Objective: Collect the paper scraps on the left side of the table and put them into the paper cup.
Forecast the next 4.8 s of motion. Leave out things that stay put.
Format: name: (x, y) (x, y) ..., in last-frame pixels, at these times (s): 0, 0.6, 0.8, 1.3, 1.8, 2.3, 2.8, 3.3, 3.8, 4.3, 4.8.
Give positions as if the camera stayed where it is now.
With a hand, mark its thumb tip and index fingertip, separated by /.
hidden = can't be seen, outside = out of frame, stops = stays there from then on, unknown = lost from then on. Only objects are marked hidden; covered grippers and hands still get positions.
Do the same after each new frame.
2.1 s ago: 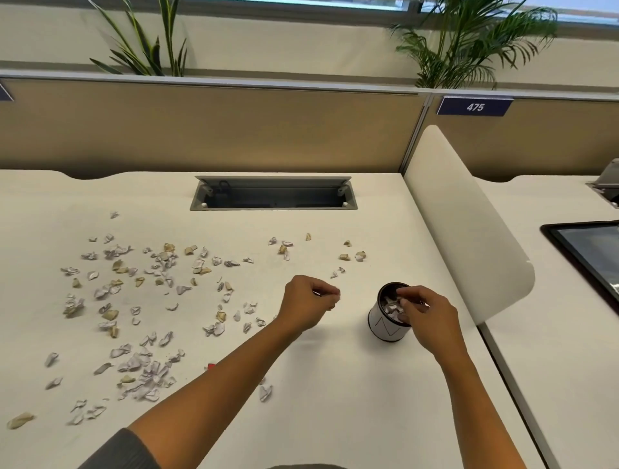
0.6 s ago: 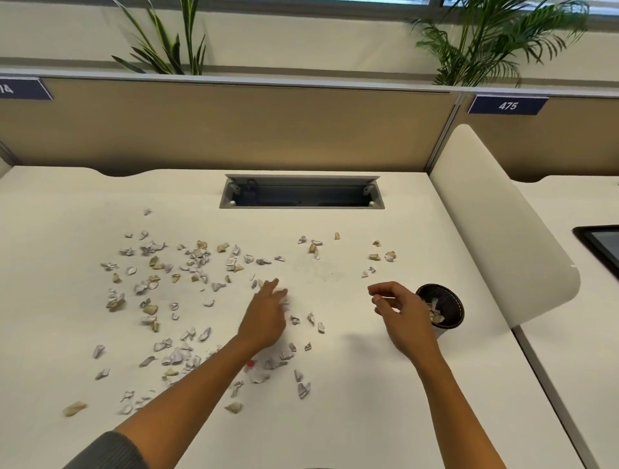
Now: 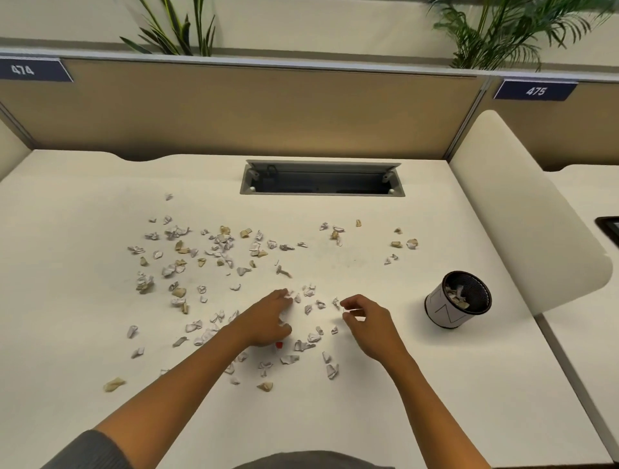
bunch of white and red paper scraps: (298, 344) (294, 343) (292, 342) (289, 347) (303, 327) (331, 331) (355, 329) (475, 287) (461, 297) hidden hidden
left hand: (292, 323)/(290, 294) (281, 339)/(284, 332) (273, 335)/(280, 336) (272, 334)/(273, 338) (288, 327)/(289, 328) (330, 329)/(333, 327) (321, 296)/(339, 293) (339, 299)/(353, 298) (332, 291)/(344, 291) (325, 265)/(330, 257) (342, 241)/(347, 219)
right hand: (346, 313)/(340, 306) (312, 337)/(323, 307) (296, 353)/(309, 317) (299, 349)/(295, 347) (312, 338)/(309, 331) (328, 323)/(320, 320) (361, 310)/(350, 303) (482, 273)/(465, 269) (489, 269)/(474, 264) (426, 232)/(417, 231) (390, 248)/(392, 237)

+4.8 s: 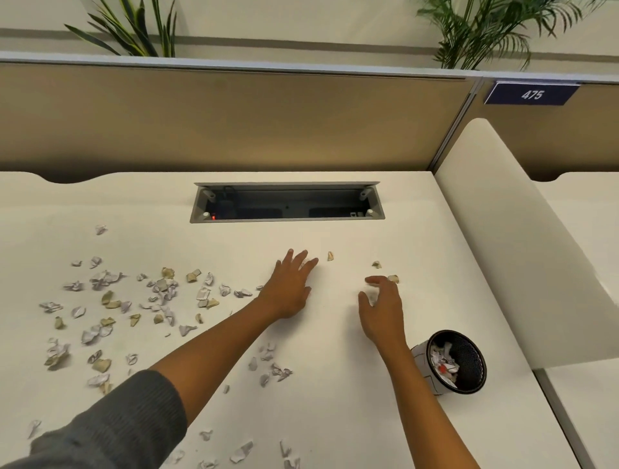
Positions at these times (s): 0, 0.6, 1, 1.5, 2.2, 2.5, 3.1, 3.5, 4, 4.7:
bunch of white and tan paper scraps: (301, 276) (302, 281) (299, 304) (294, 333) (346, 374) (362, 383) (361, 389) (368, 381) (469, 353) hidden
left hand: (309, 284)/(315, 255) (290, 291)/(305, 274) (280, 310)/(295, 307) (280, 339)/(286, 345) (317, 362)/(342, 359) (292, 357)/(314, 327) (331, 367)/(340, 364) (334, 351)/(345, 344) (324, 356)/(336, 357) (299, 336)/(304, 324)
right hand: (365, 293)/(368, 278) (356, 298)/(359, 284) (359, 328)/(349, 321) (327, 355)/(324, 352) (350, 357)/(337, 356) (368, 366)/(357, 365) (369, 370)/(352, 370) (375, 362)/(357, 361) (488, 331)/(453, 328) (420, 308)/(408, 299)

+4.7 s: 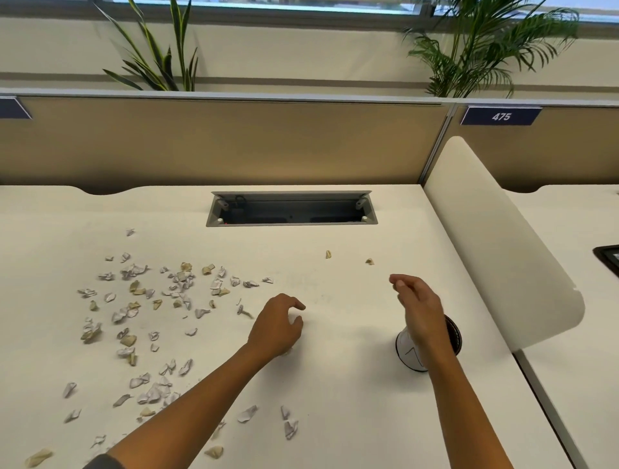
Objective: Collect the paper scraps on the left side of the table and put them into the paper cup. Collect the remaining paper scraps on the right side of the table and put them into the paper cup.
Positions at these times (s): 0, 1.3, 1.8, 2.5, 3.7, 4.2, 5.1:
bunch of paper scraps: hidden (249, 282) (237, 282) hidden (295, 349) (401, 320) (431, 346)
left hand: (298, 315)/(303, 306) (285, 323)/(287, 296) (224, 299)/(224, 274) (211, 319)/(221, 318) (277, 316)/(289, 311) (292, 332)/(306, 328) (255, 349)/(262, 334)
right hand: (400, 285)/(390, 278) (309, 263)/(312, 250) (253, 285)/(258, 269) (244, 327)/(239, 323) (298, 331)/(283, 326) (404, 299)/(390, 297) (365, 318)/(358, 311)

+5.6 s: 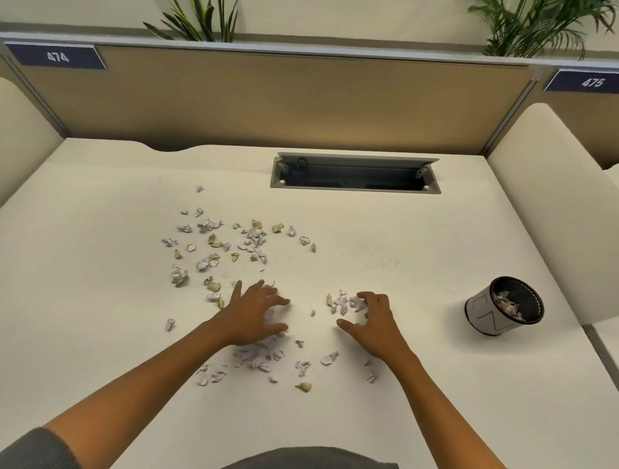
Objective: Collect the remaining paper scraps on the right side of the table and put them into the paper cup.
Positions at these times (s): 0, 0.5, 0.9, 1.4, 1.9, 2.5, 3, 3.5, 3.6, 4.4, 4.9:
bunch of paper scraps: (345, 304) (321, 302) (315, 305) (309, 311) (321, 310) (389, 293) (522, 281) (506, 294) (506, 294) hidden hidden
left hand: (287, 324)/(288, 297) (258, 337)/(268, 318) (255, 318)/(261, 316) (283, 299)/(283, 294) (320, 295)/(327, 293) (335, 276)/(343, 277) (334, 275)/(344, 276) (319, 278)/(328, 278) (318, 282)/(326, 281) (313, 400)/(329, 352) (312, 385)/(325, 361)
right hand: (339, 322)/(356, 296) (307, 306)/(315, 295) (315, 304)/(309, 304) (311, 305)/(306, 300) (321, 297)/(309, 291) (398, 279)/(388, 271) (531, 272)/(517, 263) (540, 277)/(516, 265) (526, 267)/(503, 259) (348, 356)/(346, 338) (341, 381)/(338, 351)

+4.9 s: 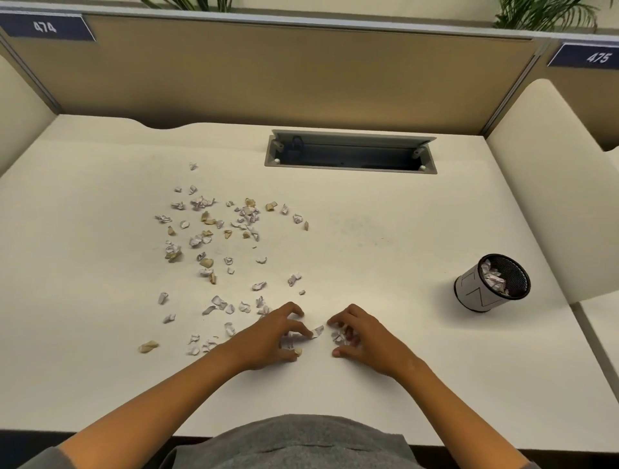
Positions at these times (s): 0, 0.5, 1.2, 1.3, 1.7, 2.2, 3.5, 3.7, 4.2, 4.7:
bunch of paper scraps: (324, 336) (311, 329) (307, 307) (302, 304) (300, 298) (323, 290) (342, 307) (357, 304) (444, 289) (532, 263)
left hand: (301, 355)/(314, 334) (293, 336)/(300, 337) (283, 307)/(287, 302) (292, 305)/(299, 300) (292, 288)/(298, 273) (282, 334)/(284, 299) (343, 284)/(344, 280) (335, 270)/(337, 277) (341, 300)/(333, 267) (335, 308)/(327, 271)
right hand: (329, 352)/(327, 324) (302, 339)/(304, 320) (306, 296)/(306, 298) (306, 286)/(306, 294) (291, 283)/(278, 278) (322, 265)/(303, 269) (339, 290)/(325, 287) (358, 292)/(345, 283) (452, 275)/(443, 263) (541, 253)/(531, 240)

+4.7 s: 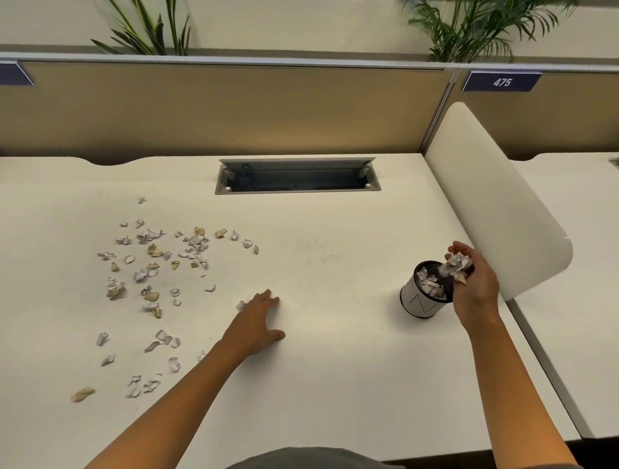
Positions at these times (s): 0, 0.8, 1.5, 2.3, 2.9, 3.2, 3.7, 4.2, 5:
bunch of paper scraps: (457, 266) (440, 273) (426, 278) hidden hidden hidden hidden hidden hidden
bunch of paper scraps: (195, 247) (195, 247) (195, 247) (195, 247) (199, 244) (207, 260) (192, 263) (177, 272) (228, 284)
small bunch of paper scraps: hidden hidden hidden (219, 297) (219, 297) (219, 297) (219, 297) (237, 306) (266, 319)
left hand: (284, 329)/(276, 292) (284, 330)/(276, 292) (269, 323)/(272, 292) (199, 281)/(194, 260) (193, 264)/(206, 246) (188, 267)/(205, 261) (183, 262)/(187, 259) (169, 274)/(171, 270) (223, 286)/(224, 285)
right hand: (463, 256)/(453, 244) (426, 283)/(423, 278) (427, 256)/(423, 250) (295, 286)/(286, 282) (280, 288)/(272, 285) (267, 281)/(259, 279) (233, 257)/(242, 235) (205, 298)/(200, 285) (270, 312)/(264, 316)

